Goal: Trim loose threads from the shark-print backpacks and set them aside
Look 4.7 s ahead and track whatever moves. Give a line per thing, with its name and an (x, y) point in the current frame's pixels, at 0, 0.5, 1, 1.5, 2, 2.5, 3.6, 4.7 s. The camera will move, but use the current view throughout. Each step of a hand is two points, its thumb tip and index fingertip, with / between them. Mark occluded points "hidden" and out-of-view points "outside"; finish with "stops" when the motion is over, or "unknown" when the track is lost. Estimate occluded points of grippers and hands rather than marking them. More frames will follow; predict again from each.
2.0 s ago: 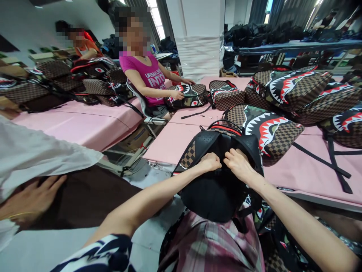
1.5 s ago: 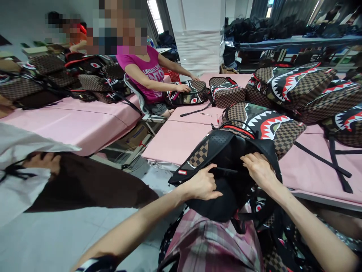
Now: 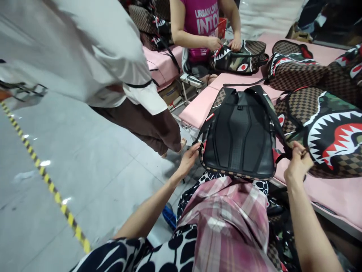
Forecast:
shark-print backpack with black padded back: (239, 134) (238, 133) (238, 135) (236, 136) (236, 135) (236, 136) (248, 143) (243, 145)
small black thread snips: (302, 153) (249, 188) (215, 176) (214, 176) (215, 175) (219, 178) (228, 187) (265, 196)
left hand: (198, 151)/(200, 144) (212, 171)/(214, 176) (207, 173)/(208, 176) (207, 172)/(207, 175) (209, 171)/(210, 174) unknown
right hand: (295, 149)/(293, 144) (243, 186)/(243, 181) (217, 178)/(218, 174) (217, 177)/(218, 174) (216, 175)/(218, 174) (218, 180)/(219, 173) (231, 185)/(225, 183) (268, 194)/(260, 188)

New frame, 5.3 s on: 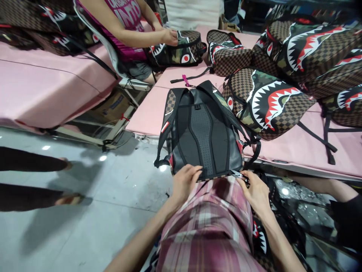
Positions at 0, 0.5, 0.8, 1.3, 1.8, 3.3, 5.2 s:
shark-print backpack with black padded back: (203, 134) (203, 135) (203, 135) (202, 134) (200, 139) (202, 143) (198, 142)
small black thread snips: (240, 175) (238, 176) (235, 175) (248, 172) (261, 173) (258, 150) (266, 181)
left hand: (198, 171)/(199, 169) (227, 171)/(227, 171) (227, 170)/(226, 172) (236, 152)/(234, 145) (196, 187)/(195, 189) (167, 163)/(163, 158) (139, 178)/(139, 174)
right hand: (238, 179)/(241, 172) (237, 176)/(237, 175) (236, 177)/(236, 175) (251, 175)/(249, 172) (261, 174)/(261, 171) (250, 151)/(254, 144) (256, 183)/(258, 183)

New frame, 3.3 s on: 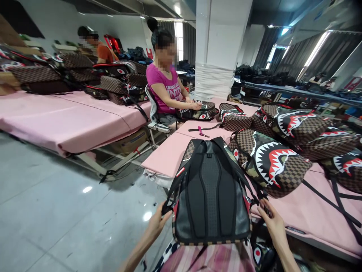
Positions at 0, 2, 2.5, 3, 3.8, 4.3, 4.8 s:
shark-print backpack with black padded back: (210, 193) (208, 192) (207, 191) (210, 193) (228, 186) (218, 188) (222, 191)
small black thread snips: (267, 209) (283, 259) hidden hidden (282, 215) (258, 214) (268, 198)
left hand: (171, 211)/(168, 204) (142, 227)/(141, 222) unknown
right hand: (258, 210)/(261, 201) (270, 261)/(273, 263) outside outside (273, 210)/(271, 217) (253, 211)/(254, 205) (258, 198)/(254, 197)

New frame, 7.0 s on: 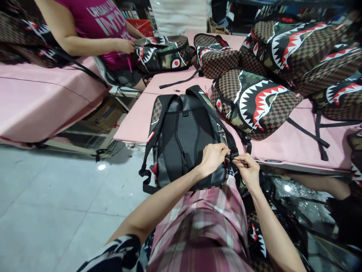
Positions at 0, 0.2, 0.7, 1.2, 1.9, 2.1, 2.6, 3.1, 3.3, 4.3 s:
small black thread snips: (238, 159) (237, 160) (238, 152) (253, 154) (247, 140) (246, 140) (244, 153) (251, 172) (261, 188) (248, 183)
left hand: (227, 150)/(228, 152) (226, 149)/(229, 152) (227, 149)/(231, 152) (211, 157)/(211, 166) (234, 133)/(231, 140) (232, 132)/(229, 139) (228, 125)/(225, 133) (220, 132)/(220, 137) (152, 141)/(151, 137) (123, 150)/(134, 152)
right hand: (234, 160)/(234, 160) (234, 161)/(234, 158) (242, 155)/(238, 148) (244, 154)/(250, 145) (234, 144)/(238, 147) (234, 143)/(238, 146) (232, 156)/(230, 156) (242, 178)/(243, 180) (249, 190)/(250, 188) (237, 183)/(242, 179)

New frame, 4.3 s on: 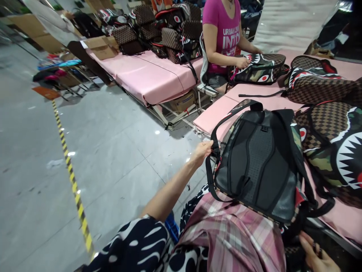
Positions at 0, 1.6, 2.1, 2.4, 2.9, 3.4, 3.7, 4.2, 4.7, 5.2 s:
shark-print backpack with black padded back: (257, 162) (254, 167) (258, 167) (262, 171) (263, 166) (260, 160) (262, 159) (263, 158) (261, 158) (262, 166)
small black thread snips: (317, 250) hidden (348, 201) (272, 150) (251, 153) (261, 143) (263, 123) (255, 120) (273, 133) (328, 197)
left hand: (215, 141)/(217, 145) (200, 156)/(198, 152) (243, 132)/(241, 139) (253, 159)/(246, 166) (253, 122)/(254, 119) (247, 117)/(245, 122) (246, 113)/(243, 120) (248, 110)/(245, 119) (236, 120)/(237, 122) (234, 157)/(244, 165)

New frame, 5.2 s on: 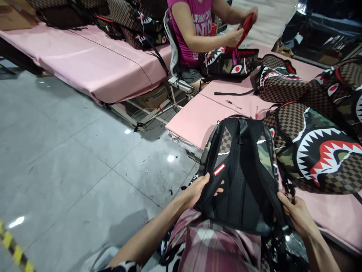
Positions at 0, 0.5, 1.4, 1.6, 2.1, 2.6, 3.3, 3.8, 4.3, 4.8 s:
shark-print backpack with black padded back: (239, 175) (242, 181) (243, 180) (246, 180) (247, 180) (246, 180) (248, 181) (245, 181) (246, 181) (243, 179)
small black thread snips: (291, 197) (281, 210) (279, 212) (280, 212) (279, 212) (279, 213) (274, 205) (270, 200) (267, 200) (298, 214)
left hand: (210, 172)/(221, 178) (218, 184)/(231, 189) (258, 197)/(257, 192) (258, 195)/(255, 195) (254, 192)/(254, 193) (255, 194)/(254, 195) (256, 195)/(258, 199) (257, 196)/(259, 199) (260, 196)/(257, 198) (251, 199)/(247, 210)
right hand: (274, 194)/(274, 191) (268, 206)/(266, 202) (268, 207)/(264, 206) (268, 208)/(266, 209) (270, 208)/(265, 206) (268, 208)/(267, 210) (276, 210)/(277, 201) (277, 208)/(275, 200) (273, 206)/(271, 197) (287, 210)/(286, 203)

